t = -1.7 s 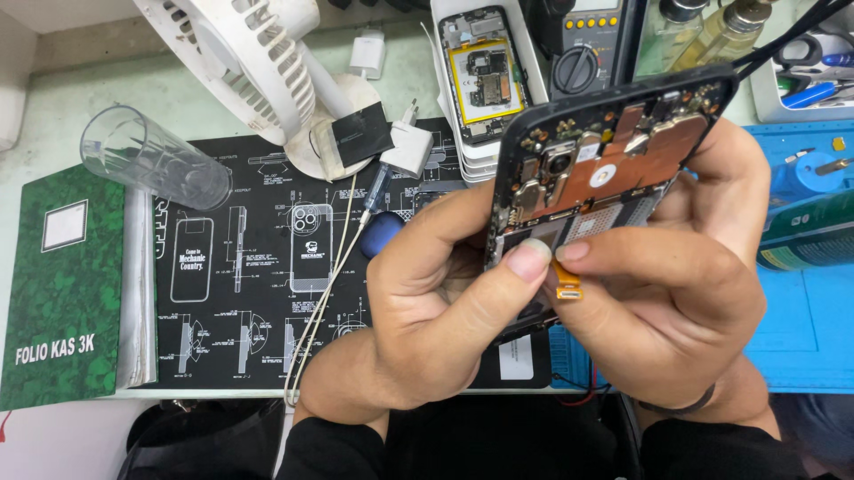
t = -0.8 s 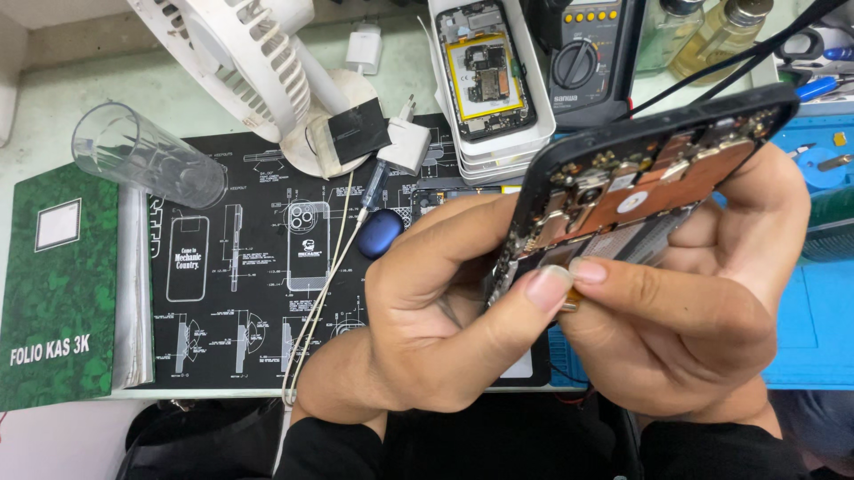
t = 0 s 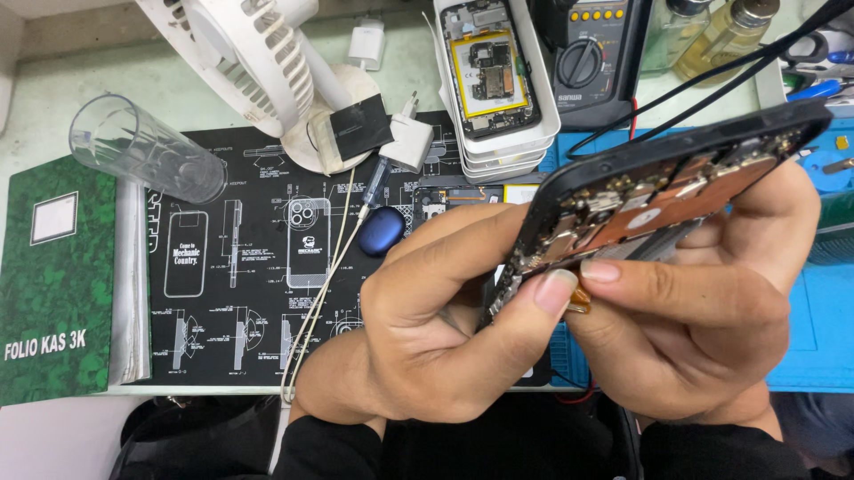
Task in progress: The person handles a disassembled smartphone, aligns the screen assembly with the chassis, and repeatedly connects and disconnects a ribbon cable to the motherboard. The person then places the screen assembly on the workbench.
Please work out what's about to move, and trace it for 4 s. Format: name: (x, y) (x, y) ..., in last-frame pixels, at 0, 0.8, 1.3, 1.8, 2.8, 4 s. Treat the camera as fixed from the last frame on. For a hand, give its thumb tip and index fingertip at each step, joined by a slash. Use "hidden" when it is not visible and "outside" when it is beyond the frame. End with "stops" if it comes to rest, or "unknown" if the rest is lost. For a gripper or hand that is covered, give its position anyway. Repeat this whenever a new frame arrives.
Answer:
phone screen assembly with orange ribbon cable: (579, 297) (607, 276) hidden hidden (570, 264) (530, 283)
left hand: (555, 289)/(544, 216) (555, 284)/(556, 215) (572, 302)/(578, 232) (564, 303)/(575, 229) (535, 262)/(552, 194) (493, 233)/(514, 174)
right hand: (556, 275)/(609, 258) (587, 278)/(682, 224) (620, 271)/(823, 128) (597, 267)/(779, 119) (553, 273)/(606, 258) (510, 292)/(550, 219)

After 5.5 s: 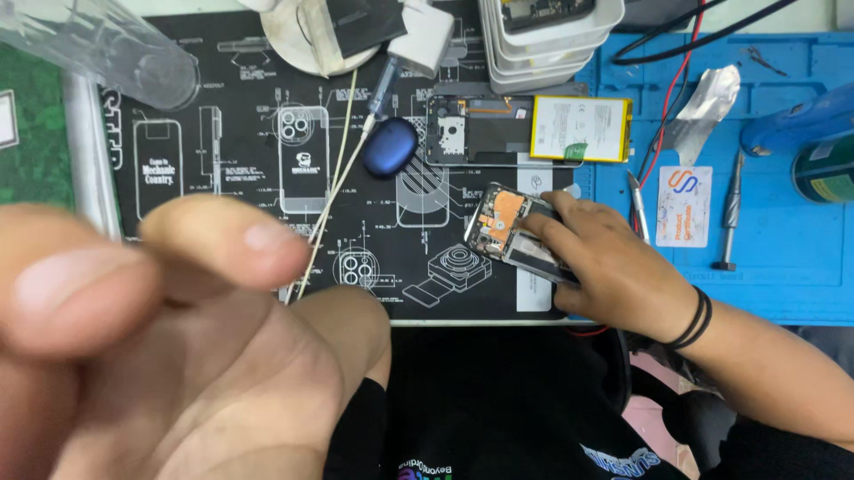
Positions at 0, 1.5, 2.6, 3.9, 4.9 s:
smartphone chassis with exposed motherboard: (527, 237) (564, 327) (648, 322) outside outside
left hand: (183, 285)/(133, 171) (416, 311)/(356, 153) (515, 314)/(477, 279) (425, 316)/(411, 308) (456, 298)/(442, 292)

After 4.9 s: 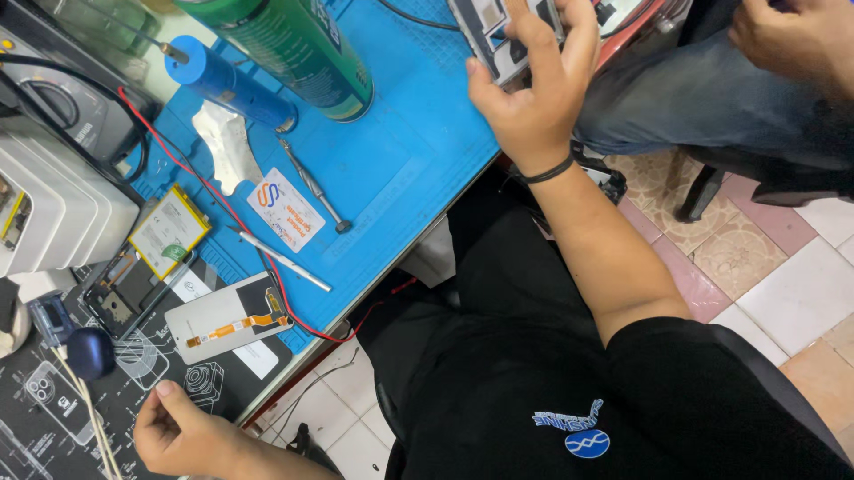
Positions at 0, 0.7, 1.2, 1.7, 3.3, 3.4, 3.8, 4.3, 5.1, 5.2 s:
smartphone chassis with exposed motherboard: (504, 27) (488, 95) (525, 43) (482, 39) hidden hidden hidden hidden hidden hidden
phone screen assembly with orange ribbon cable: (228, 319) (228, 319) (228, 319) (228, 319) (228, 319) (228, 319) (228, 319) (235, 306) (477, 70) (475, 39)
left hand: (165, 385)/(157, 389) (457, 76)/(411, 49) (451, 113)/(420, 83) (479, 99)/(439, 49) (531, 82)/(502, 48) (550, 86)/(527, 54) (438, 361)/(428, 355) (412, 387)/(385, 371) (414, 380)/(390, 364) (423, 390)/(400, 374)
right hand: (475, 64)/(510, 2) (475, 92)/(564, 28) (473, 76)/(556, 14) (452, 78)/(536, 20) outside outside (375, 261)/(359, 216) (298, 322)/(244, 276) (464, 148)/(468, 27) (461, 94)/outside

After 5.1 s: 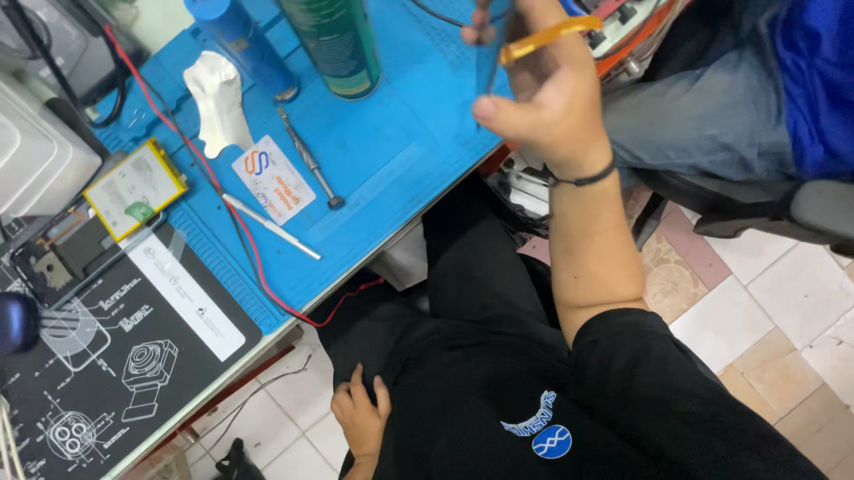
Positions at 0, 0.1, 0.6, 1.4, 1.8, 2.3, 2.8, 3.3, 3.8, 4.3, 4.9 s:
phone screen assembly with orange ribbon cable: (491, 47) (489, 26) outside outside outside outside outside outside outside outside outside
left hand: (380, 363)/(356, 345) (388, 373)/(366, 356) (395, 372)/(363, 359) (569, 17)/outside outside outside outside outside outside outside outside
right hand: (475, 111)/(491, 5) (470, 70)/outside (470, 53)/outside (550, 51)/outside (531, 35)/outside (527, 35)/outside (529, 234)/(534, 203) (465, 298)/(497, 250) (486, 287)/(505, 244) stops

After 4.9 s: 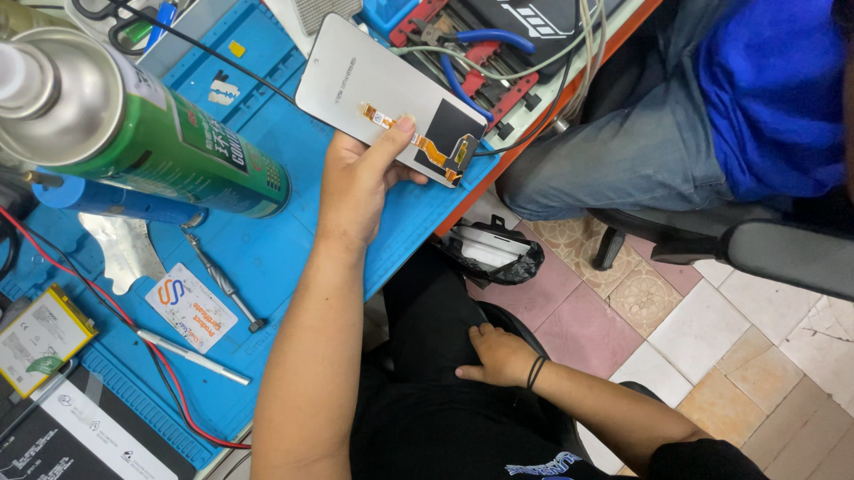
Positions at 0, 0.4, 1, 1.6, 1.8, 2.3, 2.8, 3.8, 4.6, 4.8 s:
phone screen assembly with orange ribbon cable: (391, 101) (393, 103) (395, 102) (397, 101) (398, 103) (401, 103) (401, 101) (458, 95) outside outside
left hand: (405, 120)/(409, 109) (407, 122)/(412, 111) (409, 122)/(411, 110) (411, 122)/(418, 112) (411, 121)/(419, 113) (414, 118)/(420, 113) (414, 120)/(425, 115) (493, 138)/(501, 129) (6, 467)/outside outside
right hand: (450, 375)/(468, 321) (452, 375)/(470, 322) (452, 375)/(469, 322) (453, 374)/(471, 322) (454, 374)/(471, 323) (450, 373)/(468, 320) (448, 375)/(467, 321) (448, 386)/(469, 326) (200, 418)/(166, 367) (6, 398)/outside

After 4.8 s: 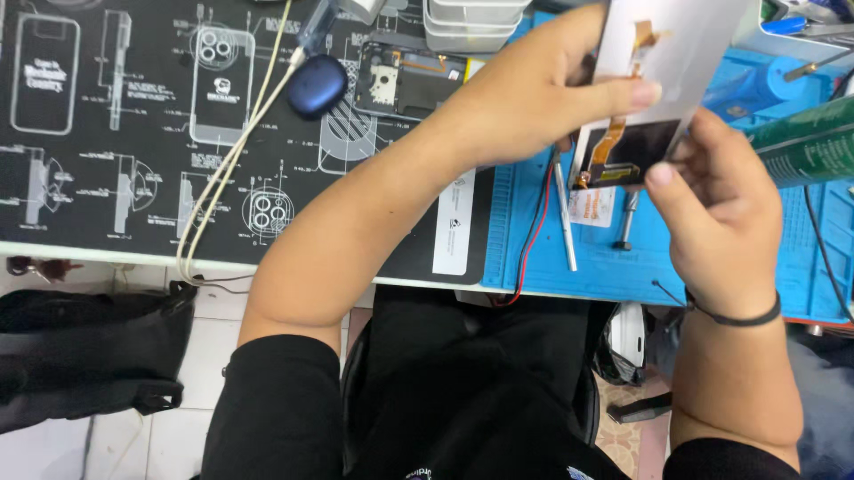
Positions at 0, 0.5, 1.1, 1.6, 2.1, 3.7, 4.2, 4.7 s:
phone screen assembly with orange ribbon cable: (651, 73) (600, 81) (564, 91) (553, 79) (487, 35) (485, 32) hidden hidden
left hand: (659, 92)/(674, 35) (602, 46)/(603, 44) (553, 128)/(560, 56) (542, 122)/(547, 67) (486, 102)/(483, 56) (463, 116)/(470, 76) unknown
right hand: (655, 175)/(680, 111) (607, 121)/(614, 63) (585, 142)/(592, 95) (571, 148)/(583, 99) (527, 133)/(547, 84) (483, 101)/(540, 8) unknown

